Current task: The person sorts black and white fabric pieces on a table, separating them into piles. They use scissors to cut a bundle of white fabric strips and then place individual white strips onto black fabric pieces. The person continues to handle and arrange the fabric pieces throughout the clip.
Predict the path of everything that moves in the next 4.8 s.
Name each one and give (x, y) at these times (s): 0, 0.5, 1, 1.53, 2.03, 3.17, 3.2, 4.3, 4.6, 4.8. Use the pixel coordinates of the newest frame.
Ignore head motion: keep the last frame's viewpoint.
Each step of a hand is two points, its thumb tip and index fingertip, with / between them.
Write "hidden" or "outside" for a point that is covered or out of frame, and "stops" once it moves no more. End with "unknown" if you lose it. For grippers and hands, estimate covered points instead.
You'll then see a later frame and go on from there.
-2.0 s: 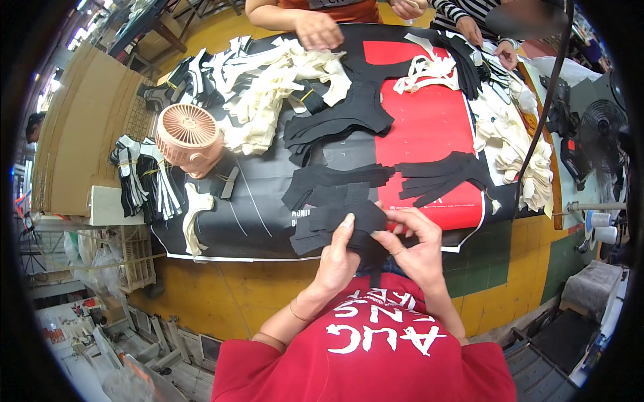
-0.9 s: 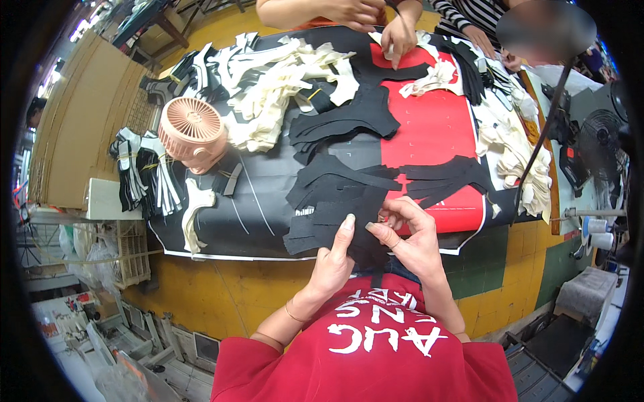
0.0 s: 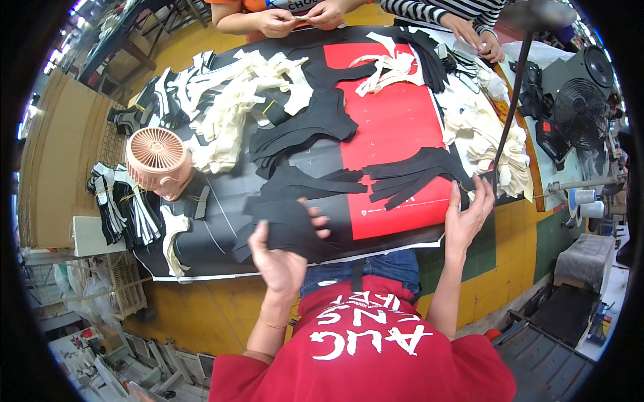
stack of black fabric pieces: (282, 225) (295, 229) (208, 249) (276, 227) (322, 226) (331, 228) (332, 229) (329, 226) (293, 240) (214, 254)
black fabric piece: hidden (348, 202) (287, 179) hidden hidden hidden hidden hidden hidden hidden
black fabric piece: hidden hidden hidden (391, 196) (417, 172) hidden hidden hidden hidden hidden
black fabric piece: hidden hidden hidden hidden hidden hidden hidden hidden (357, 192) (332, 180)
left hand: (260, 219)/(299, 200) (300, 222)/(329, 206) (195, 257)/(215, 217) (280, 216)/(308, 202) (304, 218)/(341, 201) (313, 216)/(374, 220) (316, 217)/(376, 222) (349, 237)/(366, 236) (304, 230)/(329, 219) (204, 252)/(235, 221)
right hand: (457, 183)/(477, 174) (361, 214)/(368, 207) (297, 182)/(296, 157) (414, 187)/(414, 177) (385, 219)/(389, 202) (353, 218)/(357, 193) (354, 217)/(358, 191) (351, 232)/(352, 222) (367, 200)/(374, 197) (343, 183)/(341, 173)

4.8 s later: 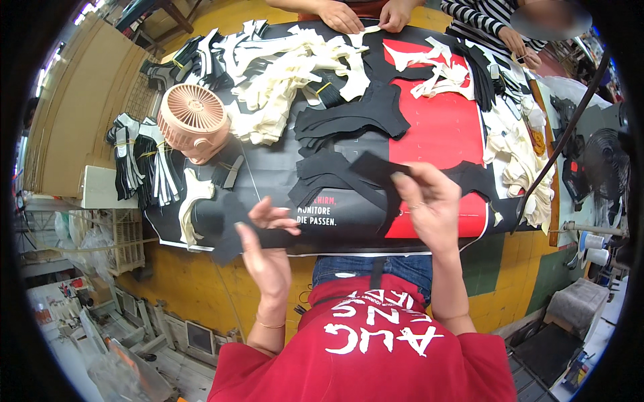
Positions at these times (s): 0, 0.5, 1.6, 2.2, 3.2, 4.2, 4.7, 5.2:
stack of black fabric pieces: (241, 229) (371, 235) hidden hidden hidden hidden hidden hidden
black fabric piece: (380, 175) (342, 174) hidden hidden hidden hidden hidden hidden
black fabric piece: hidden hidden (420, 205) (370, 118) hidden hidden hidden hidden
pile of black fabric pieces: (332, 174) (332, 174) (332, 174) (332, 174) (362, 154) (357, 183) (346, 183) (361, 190)
left hand: (232, 226)/(270, 197) (342, 224)/(402, 239) (404, 255)/(403, 248) (335, 207)/(333, 164) (326, 130)/(343, 102) (334, 199)/(340, 176) (337, 212)/(337, 196) (337, 200)/(344, 170)
right hand: (394, 180)/(393, 169) (392, 230)/(386, 197) (426, 213)/(431, 190) (370, 184)/(396, 136) (332, 188)/(324, 165) (364, 209)/(367, 194) (368, 217)/(370, 208) (366, 219)/(372, 185)

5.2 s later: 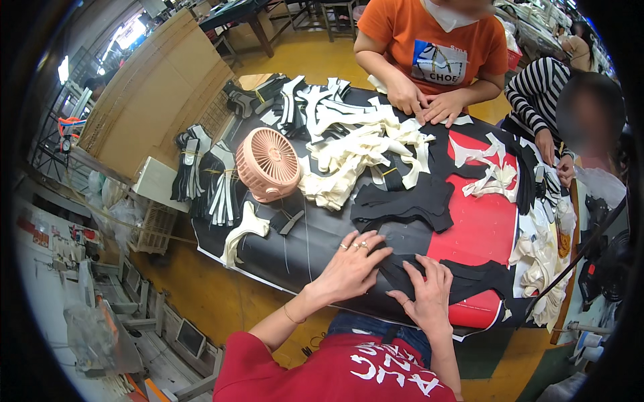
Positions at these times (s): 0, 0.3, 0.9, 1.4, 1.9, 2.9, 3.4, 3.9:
pile of black fabric pieces: (397, 269) (404, 264) (395, 260) (385, 257) (378, 255) (366, 253) stops
bundle of white fabric strips: (335, 176) (335, 176) (335, 176) (345, 154) (412, 239) (406, 262) (435, 285) (446, 293)
left hand: (374, 271)/(388, 248) (386, 274)/(399, 249) (389, 266)/(393, 238) (339, 186)/(329, 166) (381, 199)/(406, 231) (389, 240)/(406, 240) (435, 294)/(433, 274) (445, 313)/(448, 291)
right hand: (394, 293)/(407, 266) (406, 282)/(408, 269) (403, 275)/(409, 265) (412, 267)/(419, 257) (421, 264)/(439, 230) (565, 274)/(562, 259) (525, 299)/(528, 293) (525, 294)/(531, 293)

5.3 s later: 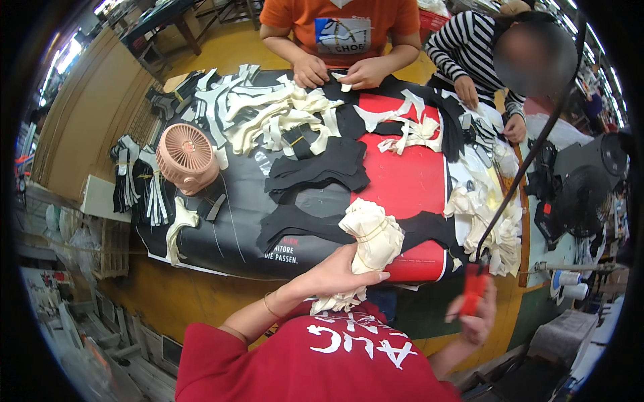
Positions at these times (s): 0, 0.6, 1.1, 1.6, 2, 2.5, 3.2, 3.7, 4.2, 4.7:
bundle of white fabric strips: (366, 249) (334, 254) (329, 244) (337, 252) (339, 252) (339, 248) (326, 239) (317, 230) (321, 233) (298, 223)
red-handled snips: (473, 288) (350, 289) (334, 299) (380, 242) (373, 237) (375, 237) (396, 246) (372, 256) (362, 254) (361, 272)
left hand: (385, 276)/(383, 258) (354, 267)/(356, 265) (347, 263)/(348, 257) (356, 277)/(356, 260) (359, 275)/(359, 259) (359, 272)/(354, 256) (343, 257)/(350, 234) (309, 230)/(337, 218) (333, 247)/(339, 228) (313, 226)/(316, 200)
right hand: (465, 320)/(479, 272) (371, 291)/(377, 284) (342, 313)/(338, 283) (374, 255)/(393, 230) (367, 248)/(385, 230) (363, 243)/(380, 229) (378, 248)/(399, 230) (359, 263)/(381, 243) (354, 262)/(372, 250) (352, 286)/(370, 260)

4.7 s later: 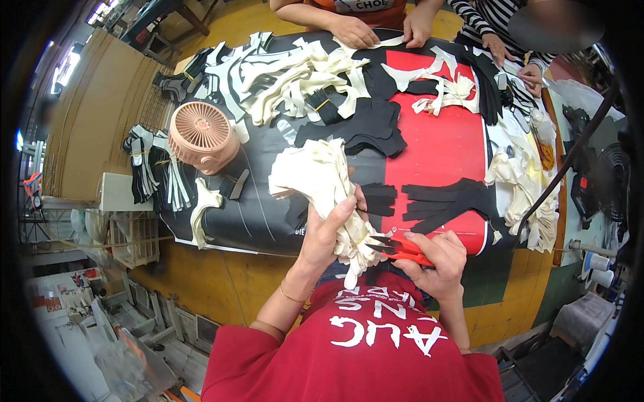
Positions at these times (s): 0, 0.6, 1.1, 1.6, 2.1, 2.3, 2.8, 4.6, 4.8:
bundle of white fabric strips: (330, 196) (326, 194) (327, 198) (304, 197) (268, 147) (273, 137) (262, 138) (259, 146) (259, 146)
red-handled snips: (401, 248) (396, 246) (393, 246) (440, 226) (497, 197) (496, 199) (539, 257) (504, 146) (504, 146)
left hand: (347, 199)/(348, 169) (349, 196)/(345, 167) (340, 194)/(341, 168) (310, 187)/(314, 163) (283, 140)/(282, 134) (287, 136)/(284, 129) (269, 130)/(256, 129) (247, 146)/(242, 134) (242, 139)/(236, 124)
right hand: (390, 264)/(410, 235) (387, 258)/(408, 233) (380, 254)/(404, 236) (420, 230)/(443, 209) (488, 196)/(500, 190) (487, 197)/(498, 192) (539, 280)/(532, 234) (523, 229)/(526, 223) (517, 236)/(520, 234)

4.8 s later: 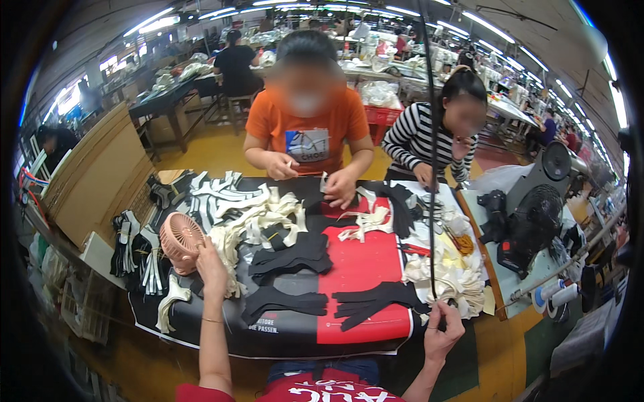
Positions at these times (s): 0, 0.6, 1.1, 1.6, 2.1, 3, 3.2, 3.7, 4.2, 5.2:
single white fabric strip: hidden hidden (374, 295) (369, 317) (335, 318) (317, 311) (322, 310) (333, 309) (341, 309) (354, 294)
left hand: (211, 253)/(208, 240) (199, 245)/(194, 226) (358, 317)/(370, 296) (343, 326)/(341, 311) (310, 330)/(319, 326) (316, 325)/(319, 320) (320, 324)/(324, 320) (331, 320)/(334, 317) (336, 322)/(339, 319) (362, 323)/(363, 312)
right hand: (436, 307)/(439, 304) (451, 319)/(453, 318) (370, 331)/(375, 301) (377, 308)/(368, 316) (346, 310)/(339, 311) (322, 327)/(325, 313) (333, 323)/(332, 316) (347, 321)/(345, 315) (349, 327)/(350, 322) (368, 321)/(370, 314)

